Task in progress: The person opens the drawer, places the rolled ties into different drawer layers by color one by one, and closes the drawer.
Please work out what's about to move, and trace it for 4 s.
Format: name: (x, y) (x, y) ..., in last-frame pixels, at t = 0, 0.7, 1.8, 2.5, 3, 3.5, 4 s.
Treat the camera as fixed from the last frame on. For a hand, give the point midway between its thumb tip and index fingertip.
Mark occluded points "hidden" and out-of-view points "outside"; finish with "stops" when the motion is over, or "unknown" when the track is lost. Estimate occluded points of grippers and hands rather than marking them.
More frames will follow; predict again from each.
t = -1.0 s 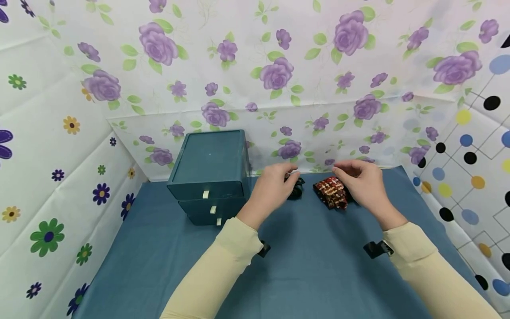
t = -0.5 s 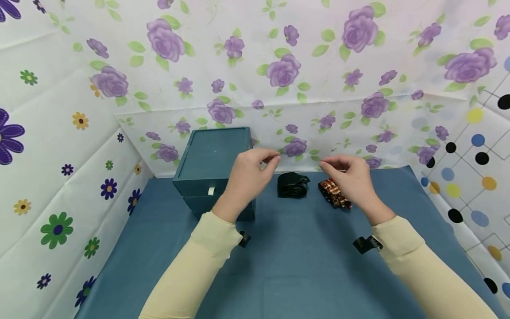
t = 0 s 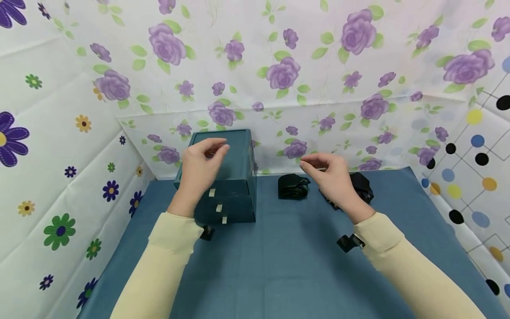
left hand: (226, 144) (182, 155) (186, 162) stops
right hand: (297, 162) (279, 170) (256, 182) (223, 202) (214, 201) (208, 197) (208, 194)

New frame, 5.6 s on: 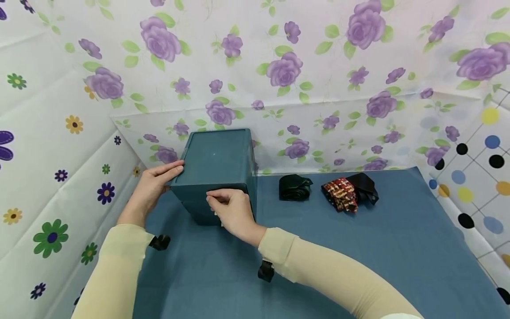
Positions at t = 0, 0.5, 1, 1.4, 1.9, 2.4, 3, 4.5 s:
teal plastic drawer with cream pull tab: (209, 192) (209, 193) (208, 196) (207, 200) (207, 204) (206, 209) (205, 213) (204, 220)
right hand: (206, 194) (205, 197) (205, 199) (204, 204) (203, 210) (202, 215) (202, 219) (200, 228)

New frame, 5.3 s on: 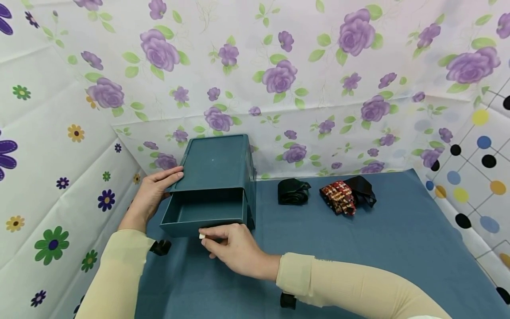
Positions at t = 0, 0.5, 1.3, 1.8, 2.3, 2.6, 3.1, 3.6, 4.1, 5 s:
rolled dark green and navy tie: (293, 191) (293, 191) (293, 191) (293, 191) (293, 191) (293, 191) (287, 191) (288, 193) (287, 195) (285, 199)
right hand: (199, 235) (197, 236) (227, 193) (277, 160) (290, 173) (289, 180) (289, 184) (287, 187) (287, 189) (286, 193)

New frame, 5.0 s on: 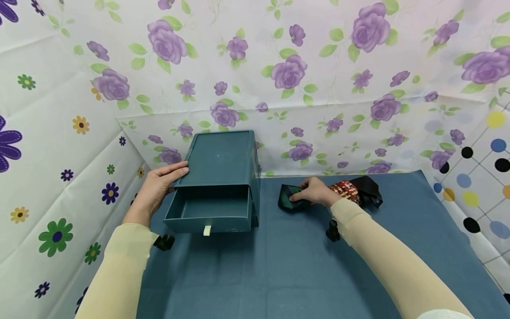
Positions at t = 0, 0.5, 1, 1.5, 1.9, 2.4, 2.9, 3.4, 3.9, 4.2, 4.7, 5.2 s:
rolled dark green and navy tie: (292, 198) (293, 199) (294, 187) (287, 174) (277, 159) (270, 151) (264, 143) (230, 156) (208, 182) (205, 198) (203, 205) (203, 205)
right hand: (291, 191) (289, 192) (289, 181) (284, 168) (274, 155) (265, 149) (260, 141) (227, 154) (207, 179) (205, 193) (204, 201) (202, 196)

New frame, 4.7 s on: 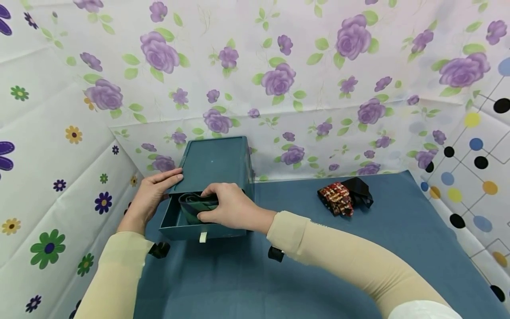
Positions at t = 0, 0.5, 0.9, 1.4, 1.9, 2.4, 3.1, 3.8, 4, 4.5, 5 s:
rolled dark green and navy tie: (198, 207) (197, 208) (197, 210) (198, 211) (197, 212) (197, 211) (200, 211) (202, 210) (203, 209) (209, 209) (209, 209)
right hand: (198, 206) (196, 201) (197, 203) (198, 205) (196, 205) (198, 213) (206, 204) (209, 202) (211, 199) (222, 203) (218, 228)

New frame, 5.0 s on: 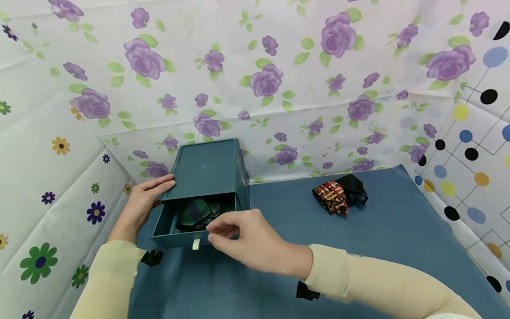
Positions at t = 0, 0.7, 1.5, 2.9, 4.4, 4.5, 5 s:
teal plastic drawer with cream pull tab: (196, 237) (196, 237) (195, 237) (196, 233) (197, 225) (197, 224) (197, 221)
right hand: (207, 233) (195, 253) (189, 248) (192, 236) (194, 228) stops

